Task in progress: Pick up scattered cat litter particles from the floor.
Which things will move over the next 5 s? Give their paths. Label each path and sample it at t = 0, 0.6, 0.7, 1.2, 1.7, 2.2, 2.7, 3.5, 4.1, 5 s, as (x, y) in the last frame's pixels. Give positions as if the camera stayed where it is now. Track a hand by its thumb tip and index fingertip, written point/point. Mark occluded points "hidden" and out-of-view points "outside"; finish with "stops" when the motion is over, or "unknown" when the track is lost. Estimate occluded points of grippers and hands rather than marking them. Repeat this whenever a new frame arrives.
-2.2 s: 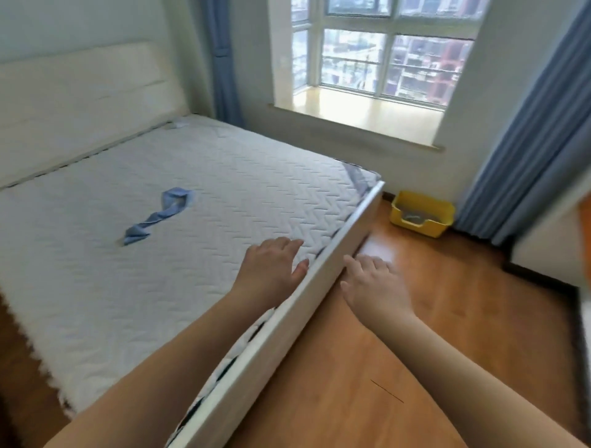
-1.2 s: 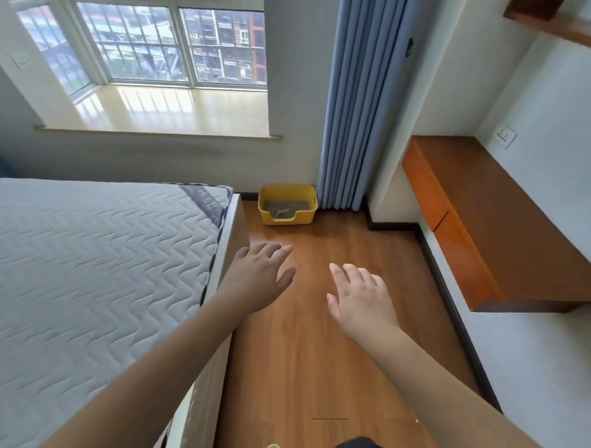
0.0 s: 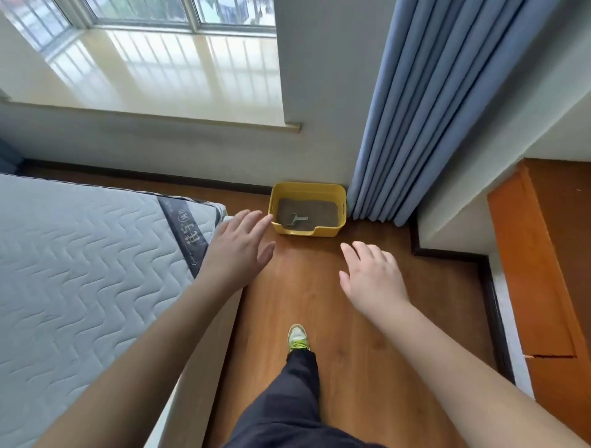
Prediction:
left hand: (273, 243)/(268, 218) (274, 178)/(269, 161) (277, 176)/(271, 160) (314, 209)/(310, 199) (328, 222)/(327, 211) (348, 225)/(348, 217) (372, 249)/(377, 236) (380, 235)/(383, 237) (372, 235)/(378, 239) (369, 240)/(376, 245)
right hand: (340, 270)/(345, 242) (334, 198)/(337, 183) (333, 193)/(335, 177) (348, 210)/(345, 202) (358, 229)/(360, 219) (380, 235)/(385, 225) (410, 262)/(418, 254) (409, 261)/(412, 259) (394, 253)/(395, 253) (377, 246)/(378, 248)

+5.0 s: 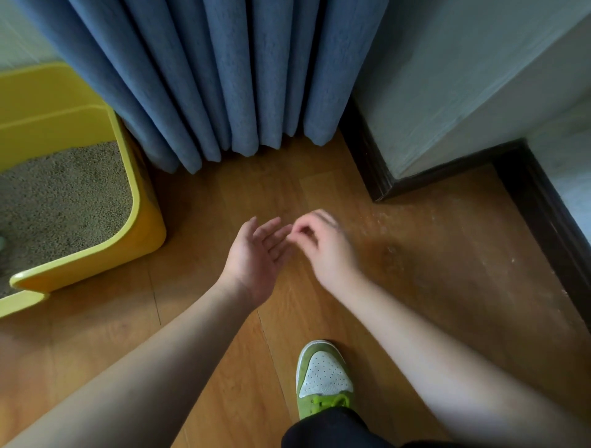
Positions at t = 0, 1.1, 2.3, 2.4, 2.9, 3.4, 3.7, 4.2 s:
small bunch of cat litter granules: hidden (286, 245) (301, 254) (299, 252) (289, 224) (288, 231) stops
left hand: (256, 221)/(285, 223) (285, 204)/(324, 207) (298, 214)/(341, 218) (296, 211)/(337, 214) (287, 184)/(329, 187) (288, 192)/(326, 194) stops
right hand: (291, 233)/(293, 235) (365, 224)/(367, 221) (363, 219)/(357, 215) (381, 216)/(376, 212) (359, 218)/(361, 215) (372, 215)/(367, 217) (372, 217)/(367, 216) (366, 216)/(361, 219)

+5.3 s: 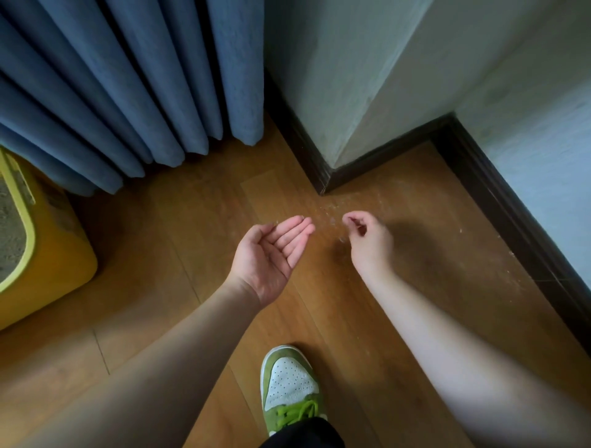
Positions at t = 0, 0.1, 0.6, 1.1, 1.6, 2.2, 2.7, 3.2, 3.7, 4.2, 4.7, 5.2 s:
small bunch of cat litter granules: (272, 264) (259, 260) (234, 254) (238, 257) (246, 283) (210, 269) (215, 257) (204, 260) (184, 278) (170, 291) (168, 271) (166, 270)
left hand: (278, 227)/(307, 220) (266, 224)/(297, 216) (240, 218)/(272, 210) (244, 220)/(278, 211) (254, 244)/(290, 237) (217, 228)/(253, 220) (221, 219)/(255, 208) (209, 223)/(244, 211) (185, 236)/(222, 220) (174, 247)/(212, 233) (170, 232)/(206, 216) (168, 232)/(203, 215)
right hand: (347, 220)/(344, 216) (338, 224)/(332, 217) (315, 207)/(317, 205) (327, 208)/(325, 207) (350, 232)/(351, 226) (328, 208)/(328, 205) (323, 204)/(322, 206) (321, 200)/(319, 199) (318, 218)/(313, 208) (313, 221)/(302, 230) (280, 211)/(282, 206) (287, 202)/(289, 198)

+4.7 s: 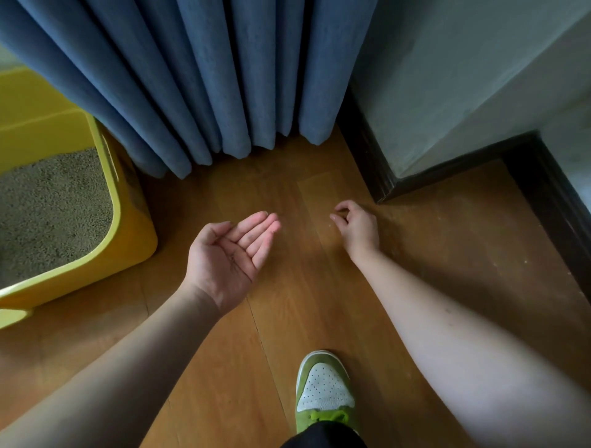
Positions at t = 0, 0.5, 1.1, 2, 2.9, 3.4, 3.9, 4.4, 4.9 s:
small bunch of cat litter granules: (232, 262) (231, 261) (222, 277) (89, 256) outside outside outside outside outside
left hand: (237, 224)/(275, 213) (236, 224)/(273, 213) (228, 236)/(267, 227) (93, 206)/(137, 187) outside outside outside outside outside
right hand: (334, 215)/(336, 209) (344, 207)/(344, 202) (374, 241)/(370, 251) (280, 252)/(273, 246) (206, 245)/(208, 275) (102, 305)/(102, 338) (64, 336)/(55, 344) (44, 349)/(46, 331) (46, 338)/(55, 333)

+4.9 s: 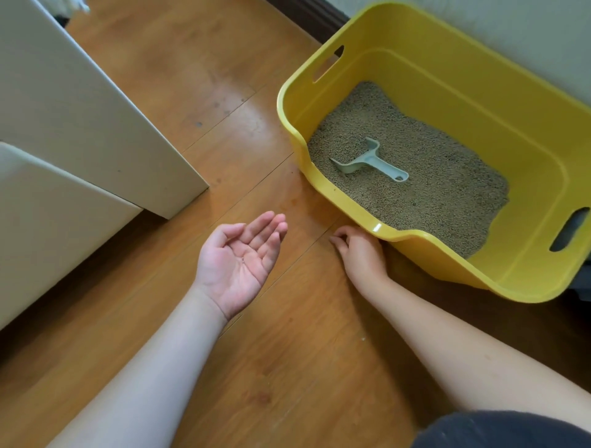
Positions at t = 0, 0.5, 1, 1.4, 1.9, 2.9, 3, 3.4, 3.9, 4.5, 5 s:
small bunch of cat litter granules: (241, 261) (239, 243) (240, 253) (259, 254) (258, 255) (249, 254) (246, 254) (232, 259) (226, 259) (235, 254) (260, 248)
left hand: (254, 226)/(279, 216) (246, 209)/(271, 194) (253, 222)/(277, 208) (272, 224)/(297, 212) (271, 227)/(295, 215) (260, 225)/(284, 213) (258, 225)/(282, 213) (245, 229)/(268, 218) (239, 230)/(262, 219) (246, 226)/(269, 214) (273, 222)/(298, 213)
right hand: (333, 235)/(335, 236) (338, 231)/(338, 244) (326, 265)/(344, 286) (357, 251)/(356, 270) (344, 253)/(347, 248) (329, 257)/(341, 266) (327, 252)/(332, 263) (313, 219)/(317, 233) (307, 212)/(312, 206) (313, 231)/(312, 235) (340, 258)/(346, 265)

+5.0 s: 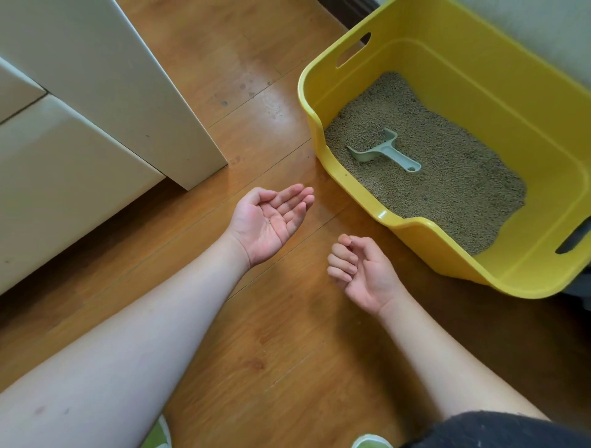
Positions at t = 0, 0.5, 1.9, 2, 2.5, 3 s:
small bunch of cat litter granules: (268, 220) (263, 201) hidden hidden hidden hidden
left hand: (283, 198)/(307, 191) (270, 170)/(296, 155) unknown
right hand: (344, 240)/(348, 246) (327, 187)/(330, 208) unknown

